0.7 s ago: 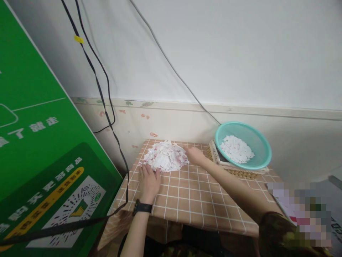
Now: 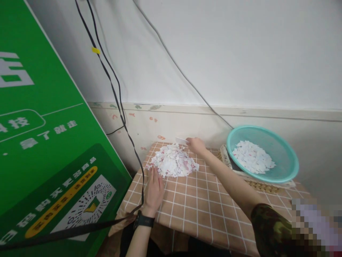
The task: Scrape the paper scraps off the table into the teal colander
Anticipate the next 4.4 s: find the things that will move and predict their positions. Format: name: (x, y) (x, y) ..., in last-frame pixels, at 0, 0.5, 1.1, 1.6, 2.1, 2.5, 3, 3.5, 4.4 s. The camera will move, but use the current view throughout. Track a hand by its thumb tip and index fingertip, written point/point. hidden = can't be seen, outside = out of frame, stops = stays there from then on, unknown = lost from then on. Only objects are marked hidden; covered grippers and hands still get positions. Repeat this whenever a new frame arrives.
white scraper card: (182, 141) (179, 143) (176, 142) (183, 143) (182, 150) (176, 157) (174, 171) (198, 168) (177, 153)
pile of white and pink paper scraps: (173, 161) (171, 160) (170, 160) (169, 159) (168, 160) (166, 161) (167, 161) (170, 162) (167, 162)
left hand: (161, 178)/(157, 166) (161, 180)/(157, 167) (162, 180)/(156, 168) (163, 180)/(157, 168) (165, 181)/(161, 168) stops
right hand: (188, 143)/(188, 143) (186, 145)/(187, 144) (183, 144)/(183, 143) (189, 144)/(190, 145) (188, 154)/(189, 153) (184, 162)/(183, 159) (187, 170)/(182, 170) (204, 165)/(199, 167) (180, 155)/(179, 154)

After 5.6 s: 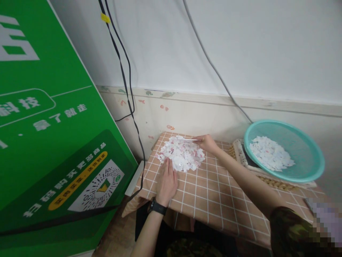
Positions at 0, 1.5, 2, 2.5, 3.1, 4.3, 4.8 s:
white scraper card: (190, 140) (186, 159) (188, 155) (186, 154) (209, 147) (190, 155) (199, 155)
left hand: (175, 172)/(172, 159) (174, 171)/(172, 158) (168, 168)/(167, 157) (173, 171)/(174, 160) (172, 170)/(173, 159) (176, 165)/(175, 153) (170, 167)/(168, 156)
right hand: (195, 142)/(190, 141) (199, 160)/(192, 157) (197, 158)/(193, 156) (192, 156)/(190, 154) (211, 152)/(211, 147) (193, 158)/(192, 152) (201, 158)/(202, 152)

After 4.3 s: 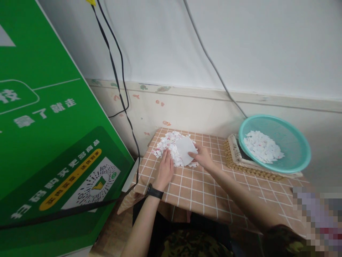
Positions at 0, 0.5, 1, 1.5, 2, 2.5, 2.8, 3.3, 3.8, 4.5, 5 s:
white scraper card: (186, 150) (195, 150) (196, 144) (191, 147) (190, 142) (191, 141) (183, 138) (181, 151) (184, 139) (178, 129) (177, 136)
left hand: (172, 160)/(172, 149) (167, 163)/(165, 152) (167, 163)/(167, 152) (169, 164)/(169, 152) (170, 164)/(172, 153) (172, 165)/(173, 154) (170, 164)/(171, 154) (171, 165)/(171, 154) (171, 164)/(171, 153) (169, 163)/(169, 152) (169, 163)/(167, 152)
right hand: (189, 153)/(189, 147) (197, 153)/(198, 148) (198, 148)/(198, 144) (193, 151)/(193, 146) (194, 145)/(191, 139) (197, 144)/(193, 139) (190, 141)/(186, 139) (194, 155)/(186, 152) (192, 141)/(187, 138) (184, 132)/(181, 130) (185, 136)/(180, 134)

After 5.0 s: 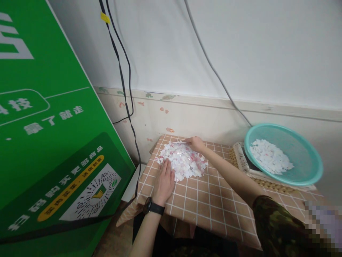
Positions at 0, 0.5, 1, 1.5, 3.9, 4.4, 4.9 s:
teal plastic colander: (284, 153) (284, 153) (284, 153) (284, 153) hidden outside outside
white scraper card: (181, 143) (193, 143) (197, 152) (198, 159) hidden outside (236, 203)
left hand: (173, 172)/(172, 160) (173, 172)/(172, 160) (173, 172)/(172, 160) (172, 173)/(172, 160) outside/(199, 234) outside outside
right hand: (189, 143)/(184, 141) (199, 145)/(196, 142) (208, 159)/(201, 153) (210, 167)/(202, 161) unknown

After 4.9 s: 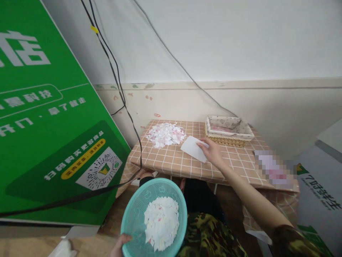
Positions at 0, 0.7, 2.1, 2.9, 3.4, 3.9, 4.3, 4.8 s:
teal plastic colander: (154, 220) (165, 204) (165, 196) stops
white scraper card: (194, 148) (177, 139) (181, 140) (177, 141) (175, 143) (174, 144) (171, 146) (175, 145)
left hand: (134, 235)/(139, 224) (146, 199)/(148, 201) (149, 195)/(152, 194) stops
right hand: (199, 144)/(199, 142) (181, 137)/(180, 134) (185, 139)/(183, 135) (181, 141)/(179, 138) (181, 143)/(177, 139) (180, 144)/(177, 140) (177, 145)/(174, 142) (180, 144)/(176, 140)

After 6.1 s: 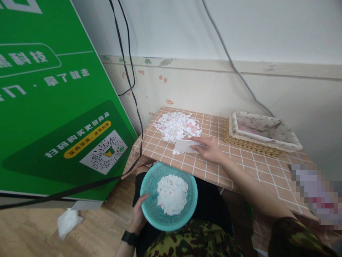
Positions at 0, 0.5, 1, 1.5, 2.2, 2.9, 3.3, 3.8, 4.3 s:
white scraper card: (186, 146) (187, 146) (186, 149) (180, 153) (186, 153) (183, 156) (186, 156) (193, 158) (196, 157)
right hand: (194, 146)/(189, 140) (196, 147)/(191, 141) (195, 152)/(192, 144) (187, 160)/(185, 149) (192, 161)/(191, 151) (189, 164)/(188, 153) (192, 163)/(191, 152) (198, 165)/(197, 155) (203, 164)/(203, 154)

